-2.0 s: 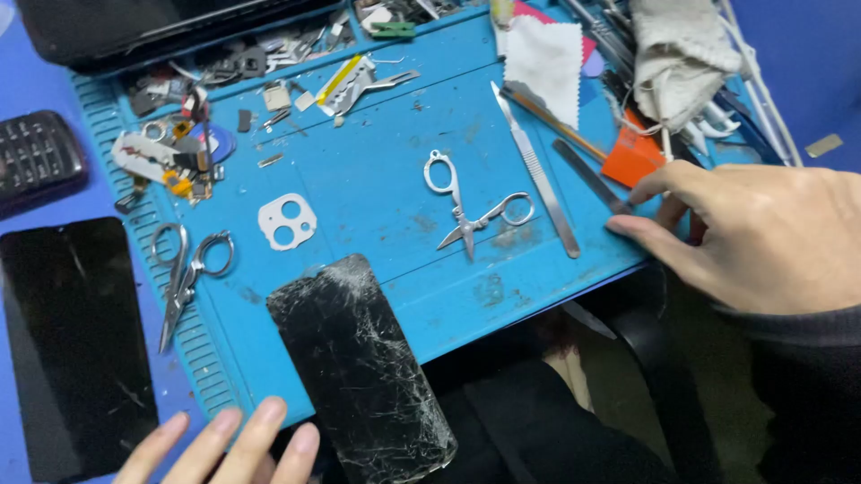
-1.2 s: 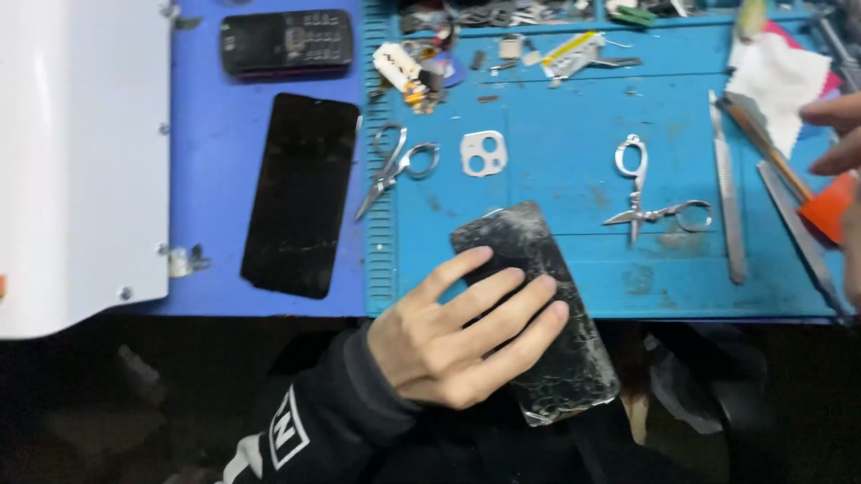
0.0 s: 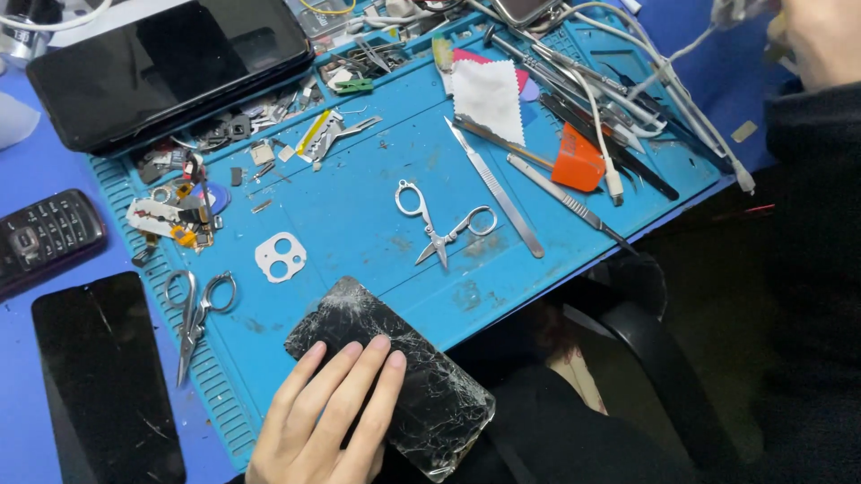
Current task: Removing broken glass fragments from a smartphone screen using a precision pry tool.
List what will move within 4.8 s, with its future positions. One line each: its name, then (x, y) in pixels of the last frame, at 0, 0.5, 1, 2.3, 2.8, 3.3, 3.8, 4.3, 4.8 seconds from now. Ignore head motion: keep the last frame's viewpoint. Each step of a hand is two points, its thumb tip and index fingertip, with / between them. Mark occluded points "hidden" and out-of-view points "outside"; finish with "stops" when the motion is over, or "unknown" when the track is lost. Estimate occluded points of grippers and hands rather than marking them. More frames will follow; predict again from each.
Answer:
smartphone with shattered screen: (390, 378) (388, 377) (375, 375) (374, 391) (372, 400) (374, 405) stops
double-ended metal pry tool: hidden hidden (613, 126) (486, 310) (500, 321) (469, 357) (437, 383) (441, 386) (448, 376)
dirty grey-white cloth: (753, 13) (581, 17) (581, 17) hidden hidden hidden hidden hidden hidden
left hand: (364, 399)/(395, 353) (354, 395)/(366, 359) (362, 416)/(363, 380) (347, 386)/(349, 354) (360, 402)/(359, 365) (359, 412)/(355, 363) (362, 413)/(357, 368) (363, 425)/(360, 374) (364, 419)/(360, 369)
right hand: (732, 28)/(737, 31) (615, 38)/(615, 1) (617, 150)/(623, 114) (438, 294)/(435, 300) (451, 303)/(443, 311) (425, 329)/(411, 322) (397, 345)/(369, 334) (404, 356)/(375, 336) (413, 347)/(390, 325)

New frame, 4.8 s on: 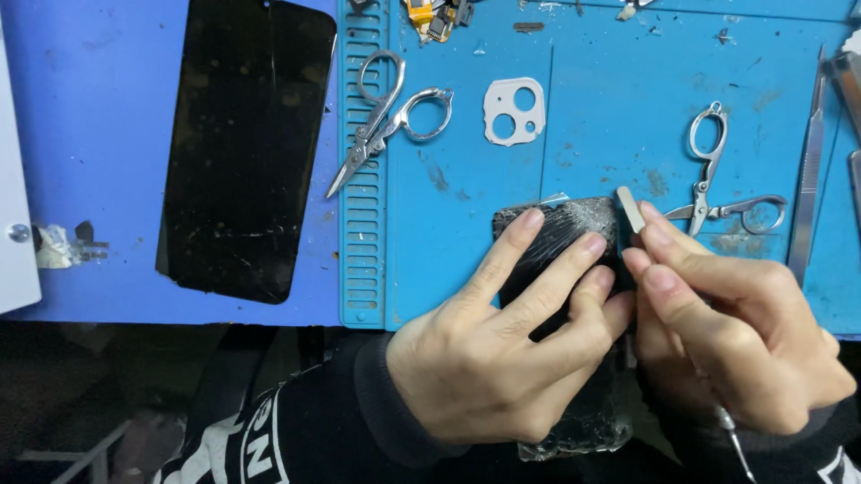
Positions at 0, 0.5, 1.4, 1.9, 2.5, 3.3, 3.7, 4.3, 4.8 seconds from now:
double-ended metal pry tool: (694, 358) (703, 359) (726, 354) (753, 338) (757, 337) (733, 364) (712, 367) (708, 369) (704, 361)
left hand: (594, 347)/(615, 293) (587, 358)/(608, 301) (591, 355)/(624, 297) (599, 350)/(634, 292) (600, 358)/(639, 296) (595, 346)/(625, 298) (598, 345)/(626, 298) (588, 344)/(617, 304) (592, 346)/(607, 301)
right hand: (641, 294)/(657, 262) (642, 285)/(663, 265) (649, 291)/(636, 275) (644, 253)/(708, 266) (642, 255)/(701, 270) (631, 263)/(672, 281) (626, 277)/(670, 287) (628, 282)/(666, 289) (623, 280)/(666, 281)

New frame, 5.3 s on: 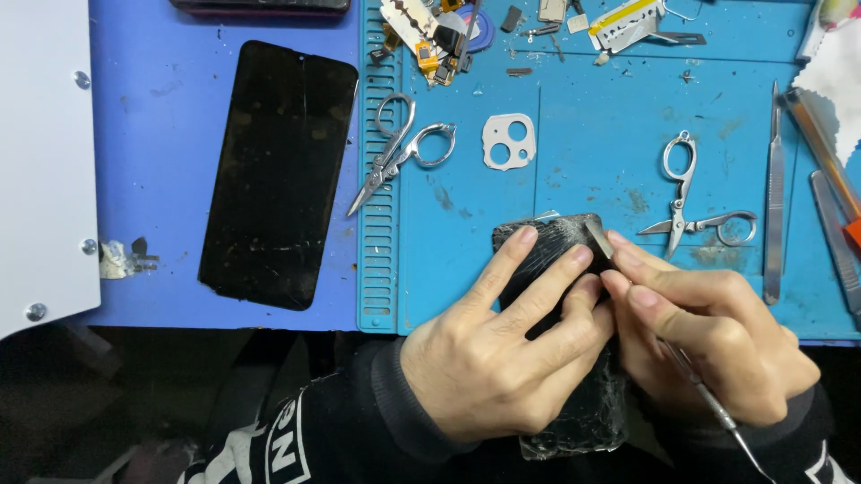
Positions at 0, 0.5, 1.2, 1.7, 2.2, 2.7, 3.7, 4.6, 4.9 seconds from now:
double-ended metal pry tool: (682, 360) (690, 356) (690, 354) (671, 364) (684, 362) (682, 355) (679, 355) (704, 355) (694, 353)
right hand: (611, 290)/(640, 290) (618, 285)/(654, 283) (621, 294)/(620, 285) (600, 279)/(630, 288) (603, 281)/(645, 299) (604, 269)/(638, 281) (608, 272)/(624, 274) (627, 297)/(653, 294) (606, 276)/(640, 284)

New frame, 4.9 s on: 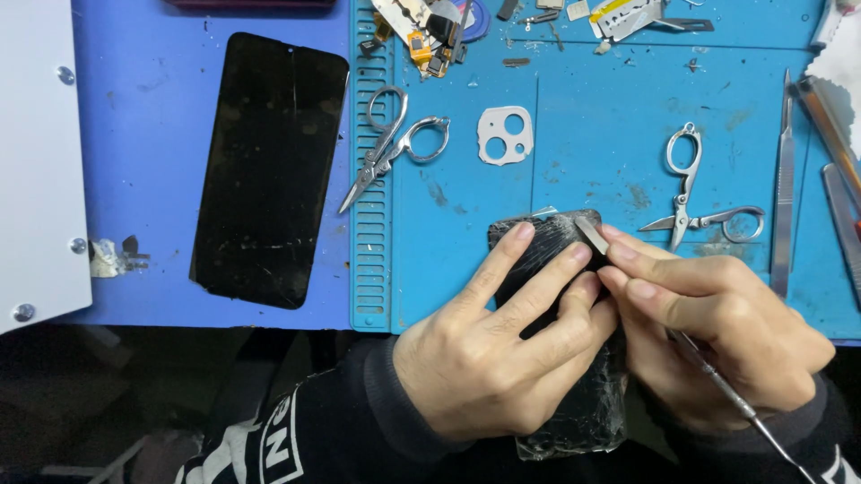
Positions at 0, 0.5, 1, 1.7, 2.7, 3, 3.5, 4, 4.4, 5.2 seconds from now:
double-ended metal pry tool: (696, 355) (720, 351) (689, 363) (674, 355) (700, 345) (710, 347) (709, 349) (722, 352) (721, 358) (711, 358)
right hand: (606, 276)/(640, 284) (639, 292)/(681, 284) (608, 282)/(639, 292) (595, 265)/(620, 272) (624, 294)/(644, 290) (626, 289)/(655, 298) (621, 286)/(650, 291) (614, 275)/(649, 285) (624, 287)/(656, 290) (613, 278)/(646, 281)

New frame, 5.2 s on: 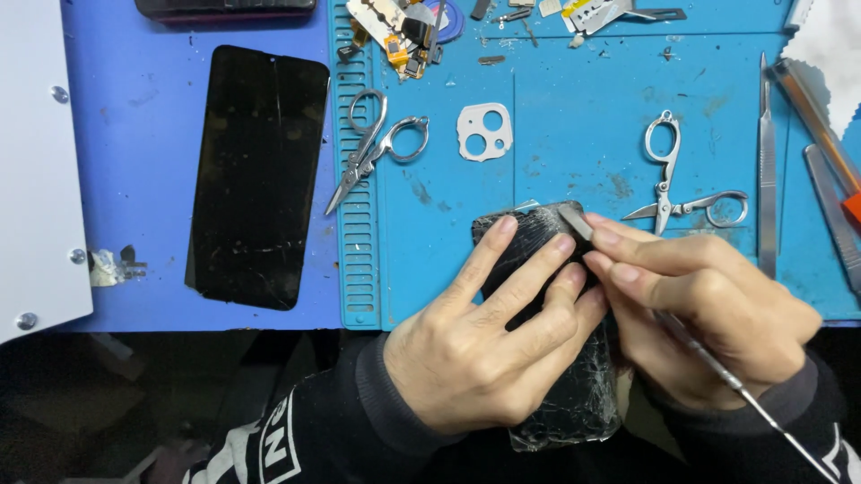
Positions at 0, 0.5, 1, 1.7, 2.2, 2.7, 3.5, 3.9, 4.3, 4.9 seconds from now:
double-ended metal pry tool: (694, 346) (697, 352) (683, 356) (686, 348) (677, 354) (666, 353) (673, 351) (680, 345) (672, 350) (671, 353)
left hand: (564, 338)/(599, 292) (564, 339)/(594, 296) (561, 333)/(592, 296) (557, 337)/(583, 296) (559, 335)/(581, 295) (558, 336)/(585, 293) (558, 337)/(583, 291) (560, 339)/(587, 293) (558, 335)/(584, 296) (555, 335)/(578, 293)
right hand: (597, 270)/(628, 272) (605, 282)/(633, 286) (594, 264)/(630, 289) (602, 251)/(628, 261) (587, 269)/(616, 280) (588, 282)/(617, 289) (589, 275)/(616, 279) (597, 271)/(621, 275) (588, 268)/(619, 286) (586, 272)/(618, 286)

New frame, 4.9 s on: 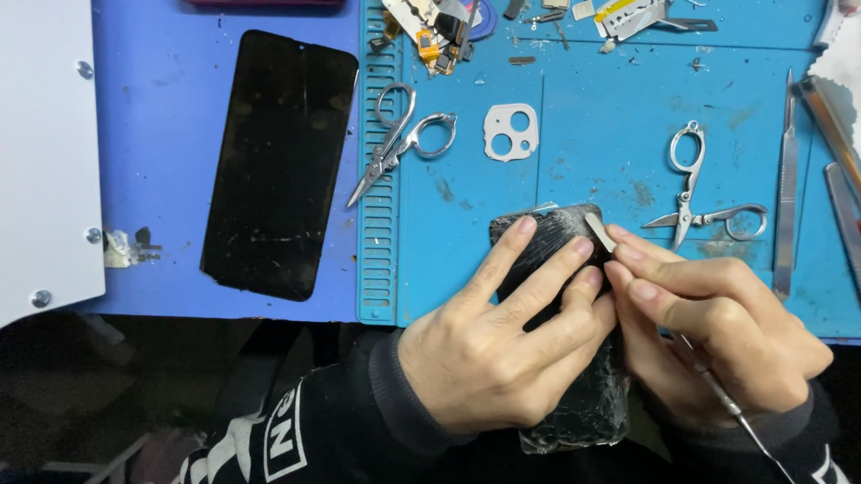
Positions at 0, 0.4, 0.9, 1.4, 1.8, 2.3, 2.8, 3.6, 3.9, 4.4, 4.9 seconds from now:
smartphone with shattered screen: (560, 327) (559, 327) (557, 326) (559, 323) (555, 320) (555, 324) (556, 322) (528, 285) (544, 302) (565, 338) (549, 312)
double-ended metal pry tool: (693, 356) (693, 357) (692, 353) (694, 356) (698, 352) (686, 354) (691, 352) hidden hidden (791, 348) (777, 279)
left hand: (575, 334)/(600, 293) (575, 331)/(596, 293) (575, 336)/(600, 295) (573, 331)/(592, 294) (568, 328)/(597, 292) (571, 330)/(591, 292) (567, 328)/(592, 294) (550, 307)/(577, 286) (568, 324)/(602, 302) (572, 349)/(617, 295) (577, 311)/(601, 275)
right hand: (607, 272)/(641, 288) (609, 278)/(644, 294) (603, 270)/(631, 278) (605, 264)/(635, 279) (615, 259)/(650, 278) (600, 273)/(629, 278) (603, 256)/(633, 267) (593, 264)/(610, 277) (614, 261)/(628, 263) (668, 255)/(727, 249) (685, 244)/(740, 249)

